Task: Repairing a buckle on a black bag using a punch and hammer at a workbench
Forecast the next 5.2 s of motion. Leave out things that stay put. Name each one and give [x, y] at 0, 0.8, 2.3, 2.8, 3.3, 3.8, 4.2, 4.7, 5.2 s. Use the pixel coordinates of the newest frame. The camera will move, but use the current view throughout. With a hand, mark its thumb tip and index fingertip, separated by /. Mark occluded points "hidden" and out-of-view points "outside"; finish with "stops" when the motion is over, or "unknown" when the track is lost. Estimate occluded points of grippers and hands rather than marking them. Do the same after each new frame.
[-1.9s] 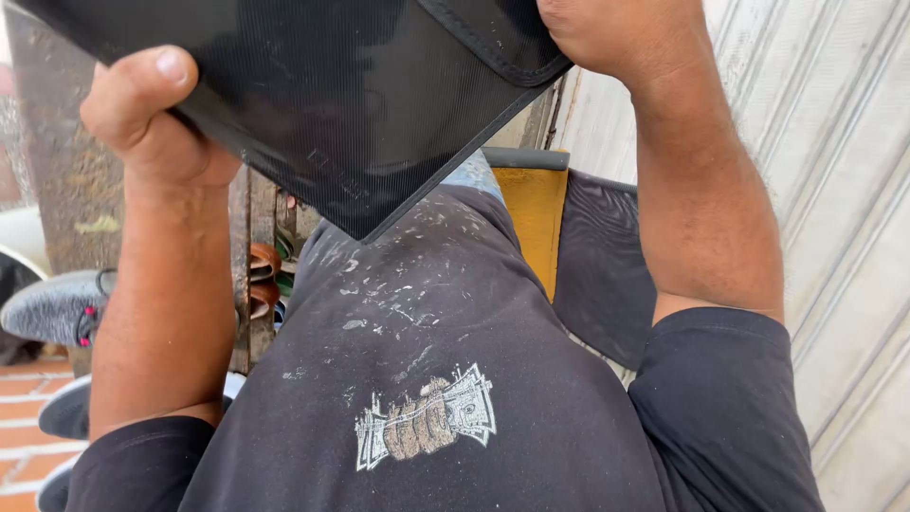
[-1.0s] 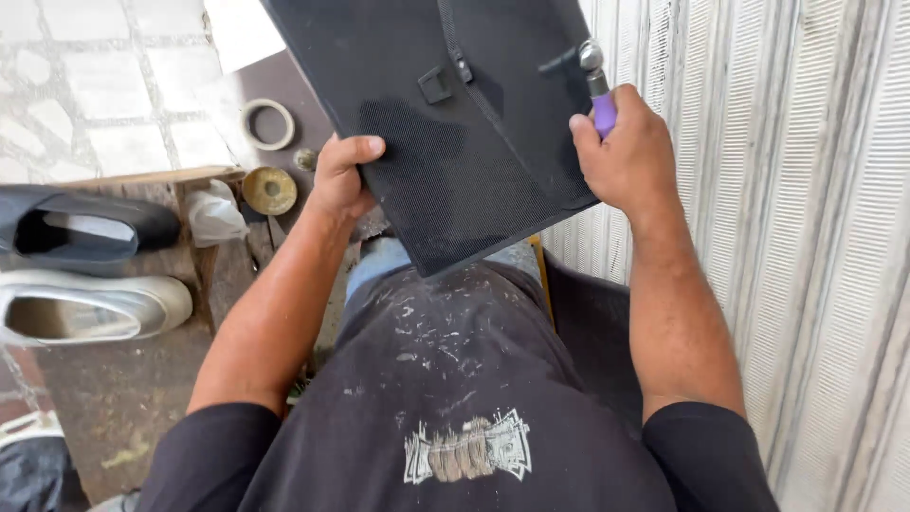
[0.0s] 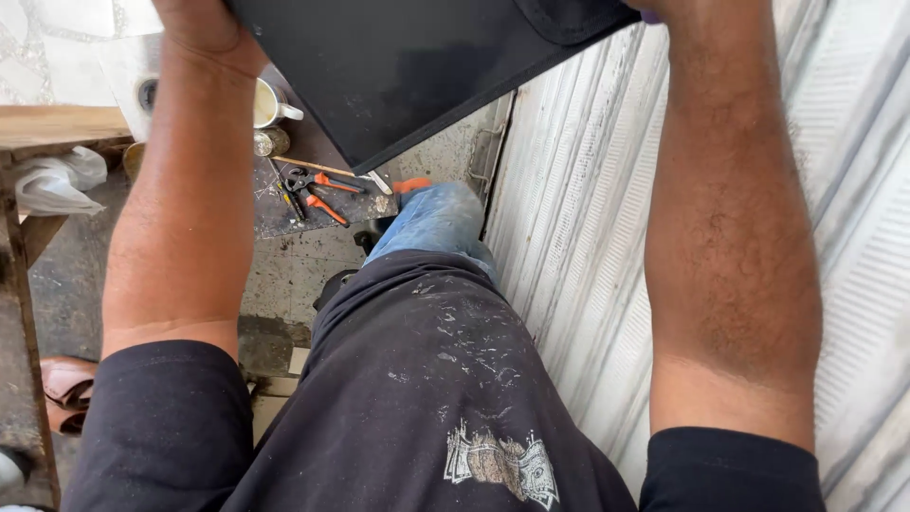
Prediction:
black document bag: [412, 43] outside outside outside outside outside outside outside outside
purple-handled hammer: [650, 16] outside outside outside outside outside outside outside outside
right hand: outside/[605, 17] outside outside outside outside outside outside outside outside

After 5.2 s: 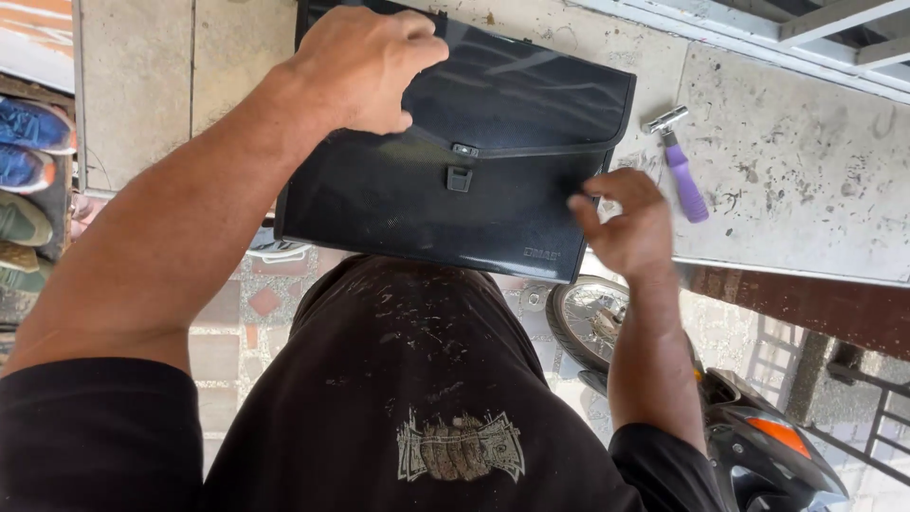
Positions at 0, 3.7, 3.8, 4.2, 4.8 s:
black document bag: [458, 149] [450, 108] stops
right hand: [573, 196]/[584, 190] [499, 72]/[512, 84] [503, 75]/[514, 84] [519, 102]/[553, 80] [493, 130]/[491, 100]

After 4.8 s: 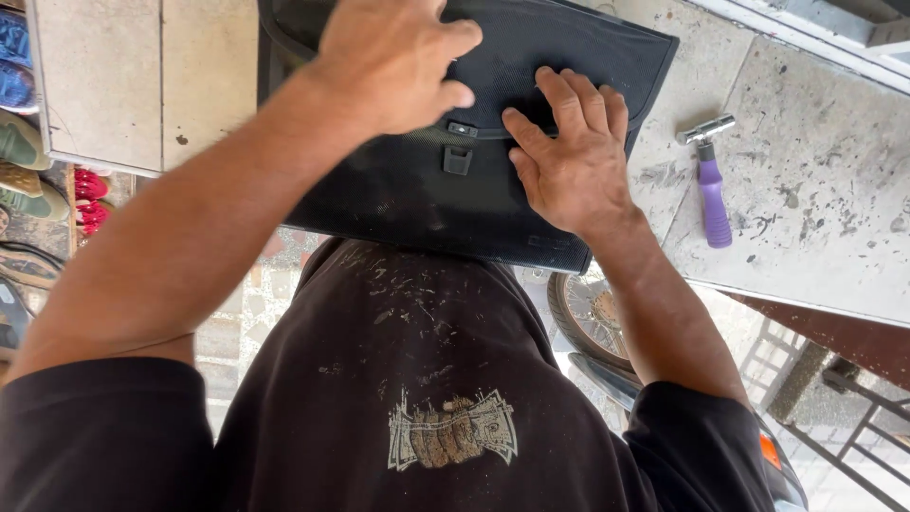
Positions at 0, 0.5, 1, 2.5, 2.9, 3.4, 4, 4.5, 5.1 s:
metal punch: hidden hidden hidden [508, 92] [516, 119] [511, 113] [526, 90] [520, 88] [539, 80]
left hand: [474, 100]/[462, 40] [473, 96]/[471, 30] [466, 84]/[468, 23] [522, 85]/[525, 88] [522, 83]/[504, 75] [494, 127]/[489, 124] [526, 109]/[525, 107] [523, 105]/[523, 100] [530, 106]/[527, 93]
right hand: [509, 148]/[512, 114] [499, 161]/[498, 121] [496, 163]/[503, 122] [488, 184]/[505, 130] [489, 187]/[517, 139] [494, 188]/[526, 135] [494, 190]/[521, 139] [494, 191]/[522, 141] [586, 180]/[612, 152]

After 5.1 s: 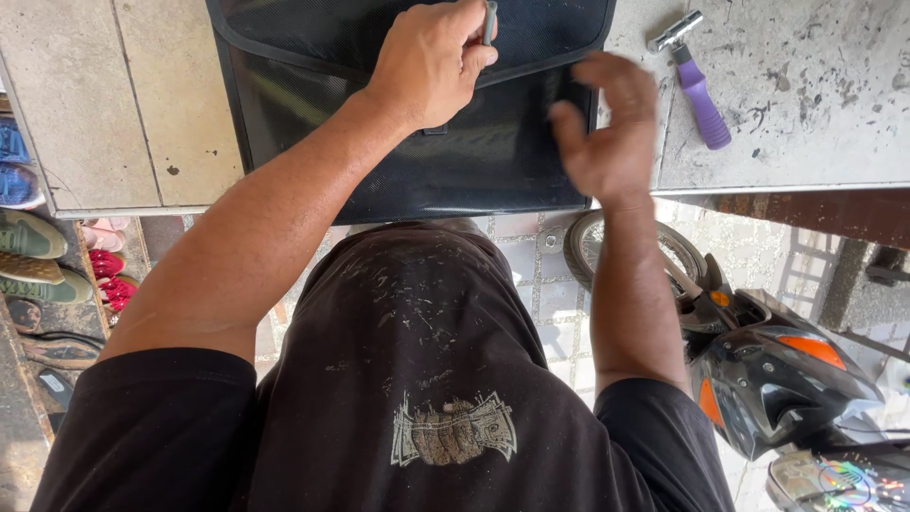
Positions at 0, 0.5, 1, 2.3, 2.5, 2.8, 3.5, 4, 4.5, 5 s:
purple-handled hammer: [691, 81] [693, 77] [593, 54] [524, 28] [520, 30] [521, 29] [521, 29] [524, 29] [534, 34] [524, 36]
metal punch: [491, 24] [492, 37] [487, 36] [460, 38] [453, 40] [453, 39] [449, 41] [398, 32] [407, 41] [415, 31]
left hand: [489, 54]/[482, 40] [480, 50]/[479, 53] [484, 60]/[476, 56] [464, 52]/[465, 51] [457, 52]/[458, 55] [454, 50]/[455, 54] [448, 36]/[453, 41] [416, 79]/[402, 37] [432, 65]/[410, 46] [441, 76]/[412, 57]
right hand: [562, 108]/[580, 73] [699, 110]/[702, 82] [540, 73]/[579, 74] [491, 71]/[533, 52] [491, 70]/[532, 54] [490, 69]/[530, 52] [490, 68]/[532, 51] [492, 70]/[531, 57] [501, 68]/[538, 62] [494, 72]/[538, 61]

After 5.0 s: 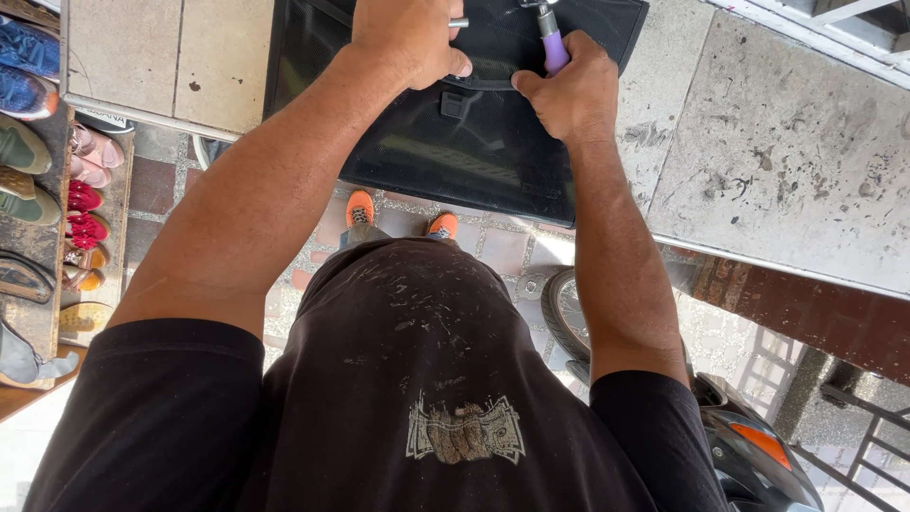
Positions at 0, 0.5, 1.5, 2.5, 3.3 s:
purple-handled hammer: [553, 48] [558, 46] [679, 151] [703, 120] [703, 120]
metal punch: [456, 23] [456, 30] [436, 57] [448, 35] [441, 34]
left hand: [470, 70]/[448, 46] [465, 80]/[455, 48] [421, 66]/[431, 53] [437, 69]/[445, 33] [400, 52]/[454, 1]
right hand: [519, 78]/[560, 76] [520, 77]/[556, 75] [669, 157]/[689, 133] [550, 79]/[532, 55] [566, 90]/[522, 27]

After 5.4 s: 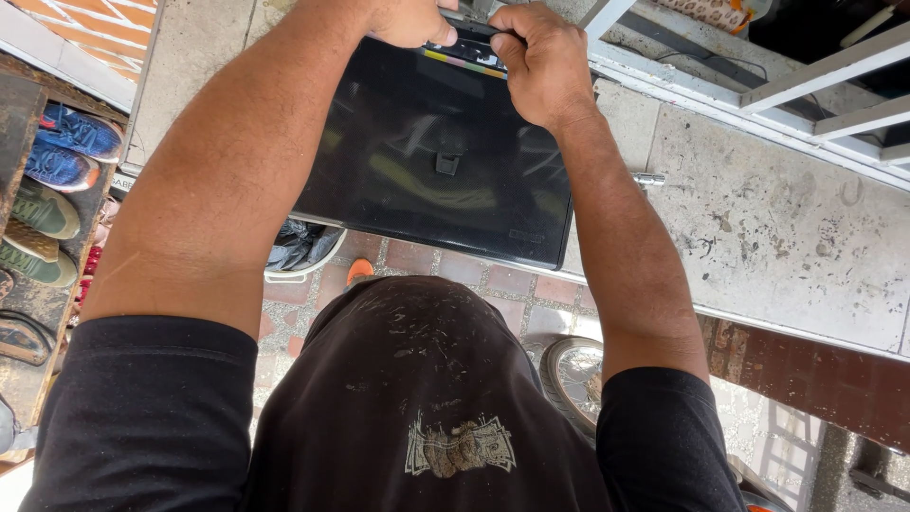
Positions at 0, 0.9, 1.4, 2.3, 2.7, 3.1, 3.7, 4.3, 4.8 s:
black document bag: [448, 142] [447, 140] [449, 142] [444, 157] [443, 165] [443, 167] [441, 166] stops
metal punch: [455, 16] outside [468, 0] [442, 109] [436, 140] [432, 145] [425, 145] stops
left hand: [453, 36]/[443, 38] [470, 1]/outside [470, 15]/outside [440, 126]/[454, 98] [429, 146]/[447, 120] [425, 152]/[442, 126] [425, 153]/[435, 125] stops
right hand: [500, 36]/[494, 37] [512, 16]/[498, 19] [509, 28]/[498, 38] [481, 131]/[472, 122] [468, 156]/[463, 142] [467, 156]/[459, 146] [457, 158]/[456, 143] [454, 154]/[454, 148] [451, 155]/[451, 140]

